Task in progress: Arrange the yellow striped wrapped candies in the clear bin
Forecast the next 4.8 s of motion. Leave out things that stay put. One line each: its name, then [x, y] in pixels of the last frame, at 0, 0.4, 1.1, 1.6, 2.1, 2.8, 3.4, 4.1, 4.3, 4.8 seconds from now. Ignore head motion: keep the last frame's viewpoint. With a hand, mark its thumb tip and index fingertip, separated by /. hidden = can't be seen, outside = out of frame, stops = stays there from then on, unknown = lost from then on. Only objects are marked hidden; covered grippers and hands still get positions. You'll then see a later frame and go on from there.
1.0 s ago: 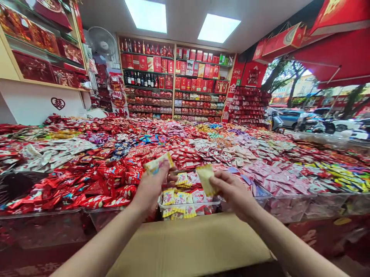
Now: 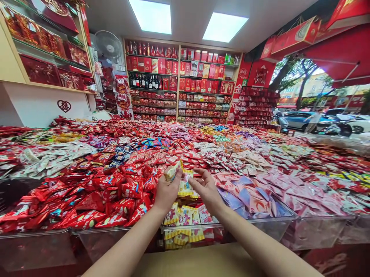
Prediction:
yellow striped wrapped candy: [187, 179] [188, 189] hidden hidden hidden hidden hidden hidden hidden hidden
yellow striped wrapped candy: [172, 171] [165, 169] [182, 176] [184, 176] [192, 179] [188, 189] [185, 190] [185, 190] hidden hidden
small pink wrapped candy: hidden hidden hidden [175, 174] [171, 174] [175, 174] [180, 172] [181, 173] [190, 175] [191, 179]
left hand: [183, 170]/[183, 172] [174, 167]/[177, 170] [193, 179]/[192, 181] [189, 175]/[184, 172] [175, 171]/[174, 169] [180, 173]/[178, 168] [185, 172]/[184, 169] [183, 174]/[183, 168] [190, 179]/[189, 169] [184, 175]/[186, 170]
right hand: [190, 179]/[193, 171] [188, 185]/[193, 182] [194, 176]/[192, 174] [192, 178]/[197, 179] [198, 178]/[200, 170] [199, 188]/[191, 181] [197, 197]/[192, 192] [198, 193]/[191, 192] [195, 179]/[193, 173] [195, 182]/[195, 178]

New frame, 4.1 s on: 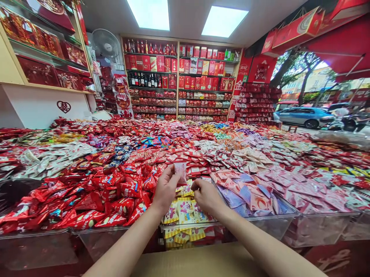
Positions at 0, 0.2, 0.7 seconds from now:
small pink wrapped candy: [180, 172] [189, 174] [190, 178]
left hand: [182, 174]/[183, 167] [189, 178]/[188, 168] [183, 175]/[185, 169]
right hand: [198, 192]/[191, 191] [194, 177]/[193, 172] [195, 181]/[195, 177]

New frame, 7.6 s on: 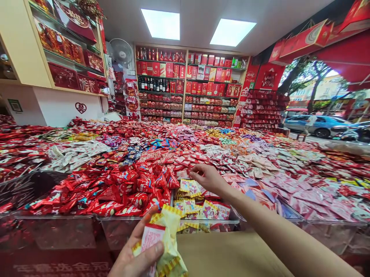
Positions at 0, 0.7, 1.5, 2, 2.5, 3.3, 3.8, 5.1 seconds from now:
bunch of yellow striped and pink candies: hidden [164, 168] [163, 169] [173, 175] [176, 177] [171, 175] [169, 172] [172, 176]
yellow striped wrapped candy: hidden hidden [187, 177] [192, 160] [185, 167] hidden hidden hidden
right hand: [191, 172]/[190, 175] [187, 189]/[186, 186] [195, 177]/[193, 178] [199, 166]/[200, 165] [194, 177]/[187, 175] [193, 192]/[188, 192] [200, 198]/[194, 192] [200, 180]/[200, 176]

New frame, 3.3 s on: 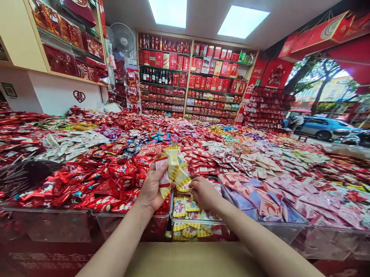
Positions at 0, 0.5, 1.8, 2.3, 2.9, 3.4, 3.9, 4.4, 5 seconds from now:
bunch of yellow striped and pink candies: [172, 171] [171, 168] [174, 173] [173, 176] [188, 180] [179, 183] [177, 179] stops
yellow striped wrapped candy: hidden hidden hidden hidden [201, 159] [202, 164] [192, 171] hidden hidden
left hand: [168, 164]/[163, 155] [168, 164]/[164, 157] [170, 168]/[170, 159] [171, 168]/[168, 160] [195, 182]/[184, 161] [180, 173]/[177, 161] [174, 169]/[177, 160] [174, 170]/[175, 158] [177, 170]/[177, 158]
right hand: [194, 189]/[188, 189] [201, 195]/[195, 189] [203, 178]/[202, 173] [197, 186]/[196, 185] [205, 159]/[205, 165] [208, 159]/[205, 159] [195, 175]/[194, 169] [187, 194]/[184, 192] [216, 208]/[215, 202]

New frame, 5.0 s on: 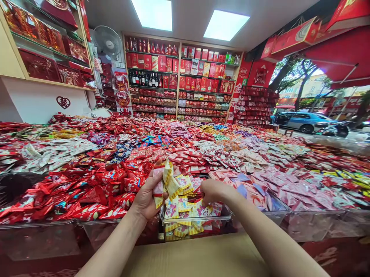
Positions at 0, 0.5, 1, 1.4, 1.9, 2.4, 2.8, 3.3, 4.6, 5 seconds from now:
right hand: [206, 205]/[205, 200] [197, 193]/[192, 194] [190, 206]/[186, 206] [186, 211]/[185, 208] [186, 194]/[182, 187] [193, 183]/[185, 180] [195, 185]/[192, 182] [196, 195]/[194, 192] [208, 196]/[206, 197] [209, 189]/[206, 190]

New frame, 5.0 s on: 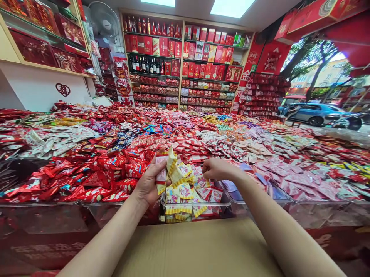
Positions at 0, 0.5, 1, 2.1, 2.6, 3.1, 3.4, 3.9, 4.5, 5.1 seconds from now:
bunch of yellow striped and pink candies: [169, 171] [171, 171] [170, 171] [178, 168] [175, 170] [170, 170] [171, 172] [172, 171] [170, 170] [166, 172]
left hand: [167, 163]/[166, 150] [167, 163]/[166, 151] [167, 164]/[169, 156] [184, 172]/[170, 151] [173, 167]/[169, 160] [171, 165]/[169, 160] [170, 165]/[169, 161] [171, 166]/[170, 161] [174, 166]/[169, 161] [168, 160]/[172, 160]
right hand: [209, 178]/[206, 179] [203, 193]/[202, 190] [204, 192]/[198, 187] [190, 166]/[189, 164] [194, 164]/[189, 162] [195, 169]/[183, 159] [197, 170]/[190, 159] [194, 185]/[183, 184] [181, 172]/[180, 172] [184, 162]/[180, 162]

